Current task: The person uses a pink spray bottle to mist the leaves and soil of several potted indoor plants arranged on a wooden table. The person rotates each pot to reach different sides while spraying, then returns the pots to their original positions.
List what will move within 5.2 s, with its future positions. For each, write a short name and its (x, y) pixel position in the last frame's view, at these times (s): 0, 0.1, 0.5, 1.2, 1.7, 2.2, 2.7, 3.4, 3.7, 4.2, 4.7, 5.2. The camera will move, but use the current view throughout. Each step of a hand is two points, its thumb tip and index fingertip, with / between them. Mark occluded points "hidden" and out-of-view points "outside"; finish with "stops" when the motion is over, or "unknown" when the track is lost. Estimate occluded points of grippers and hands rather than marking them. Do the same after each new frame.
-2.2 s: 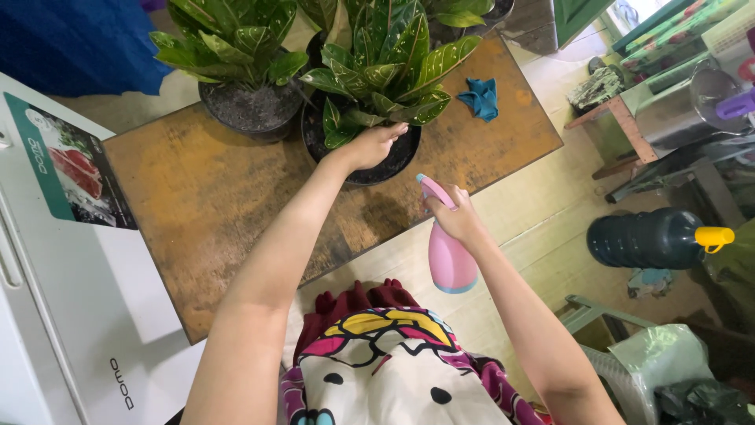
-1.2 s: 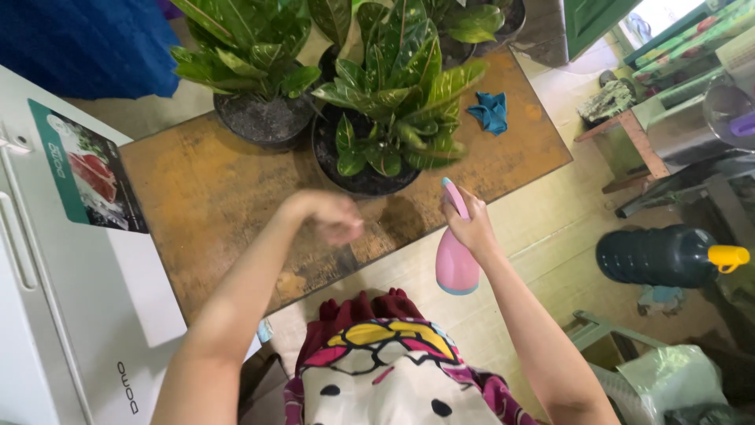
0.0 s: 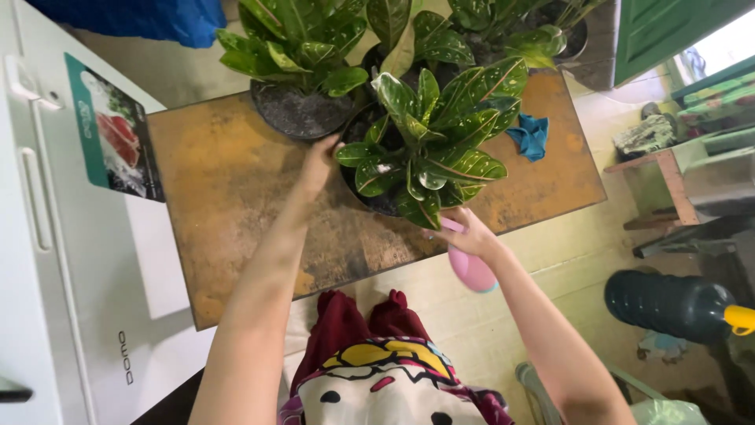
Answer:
pink spray bottle: (466, 259) (470, 255) (474, 246) (479, 250) (461, 266) (439, 264) (442, 272) (439, 283) (434, 285) (446, 285) (443, 279) (437, 277)
yellow-veined croton plant in black pot: (409, 151) (408, 149) (404, 150) (404, 150) (411, 146) (410, 142) (390, 149) (382, 158) stops
left hand: (338, 141)/(342, 136) (345, 157)/(346, 151) (346, 185)/(330, 170) (342, 191)/(340, 188) (340, 170)/(327, 159) (348, 173)/(347, 176) (364, 204)/(356, 203) (331, 187)/(318, 170) (335, 190)/(323, 171) stops
right hand: (429, 233)/(438, 230) (438, 230)/(441, 221) (439, 227)/(437, 220) (433, 226)/(439, 227) (428, 231)/(437, 234) (416, 230)/(412, 229) (419, 239)/(421, 238) (406, 249)/(407, 248) (404, 249)/(405, 250) (410, 247)/(410, 252) (407, 243)/(407, 250) (401, 243)/(402, 244)

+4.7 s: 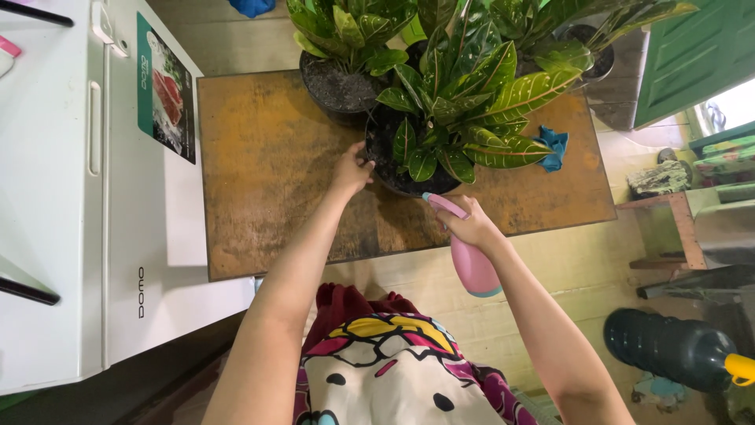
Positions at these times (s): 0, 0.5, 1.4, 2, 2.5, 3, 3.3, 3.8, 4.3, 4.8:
pink spray bottle: (470, 254) (465, 251) (443, 249) (432, 247) (440, 254) (462, 260) (468, 260) (474, 261) (469, 253) (458, 239)
yellow-veined croton plant in black pot: (429, 128) (429, 127) (430, 124) (430, 123) (431, 125) (432, 127) (433, 127) (435, 130) (443, 119) (437, 120)
left hand: (372, 164)/(364, 145) (373, 164)/(364, 144) (375, 164)/(367, 144) (376, 164)/(368, 145) (380, 165)/(371, 145) (377, 164)/(367, 145) (374, 165)/(365, 146) (371, 166)/(363, 147) (370, 137)/(359, 137) (371, 160)/(373, 163)
right hand: (439, 214)/(438, 222) (435, 213)/(435, 215) (421, 209)/(421, 207) (408, 203)/(411, 198) (413, 212)/(419, 214) (434, 221)/(434, 216) (441, 221)/(440, 221) (455, 218)/(456, 221) (457, 214)/(455, 212) (453, 208)/(453, 206)

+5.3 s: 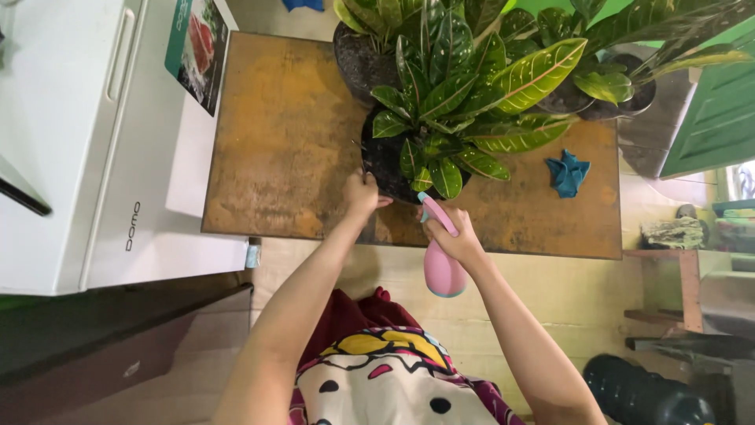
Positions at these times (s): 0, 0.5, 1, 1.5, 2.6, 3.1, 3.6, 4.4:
pink spray bottle: (442, 256) (452, 264) (444, 262) (435, 258) (466, 220) (447, 200) (383, 165) (344, 116)
yellow-veined croton plant in black pot: (427, 130) (426, 128) (426, 131) (426, 132) (446, 141) (388, 136) (306, 117) (263, 72)
left hand: (369, 175)/(362, 171) (368, 170)/(351, 166) (371, 171)/(356, 165) (373, 170)/(359, 165) (392, 120)/(388, 121) (323, 144)/(330, 147) (244, 148)/(248, 148) (202, 107)/(196, 104)
right hand: (425, 225)/(427, 232) (424, 226)/(425, 224) (418, 225)/(415, 227) (410, 219)/(406, 221) (483, 202)/(491, 193) (448, 173)/(450, 159) (375, 134)/(375, 121) (326, 92)/(340, 83)

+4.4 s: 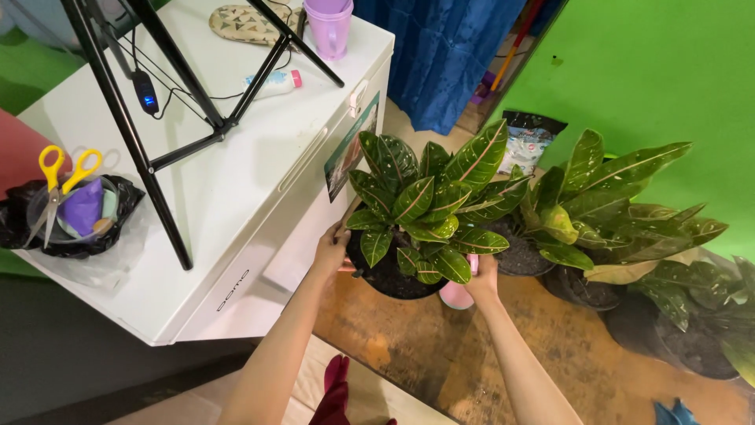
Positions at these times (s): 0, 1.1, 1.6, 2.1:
pink spray bottle: (460, 286) (466, 346) (445, 399) (447, 397)
left hand: (348, 231)/(341, 222) (363, 280)/(366, 270) (398, 262)/(392, 250) (393, 258)/(397, 250)
right hand: (453, 261)/(466, 257) (474, 320)/(469, 301) (441, 355)/(431, 341) (441, 352)/(431, 345)

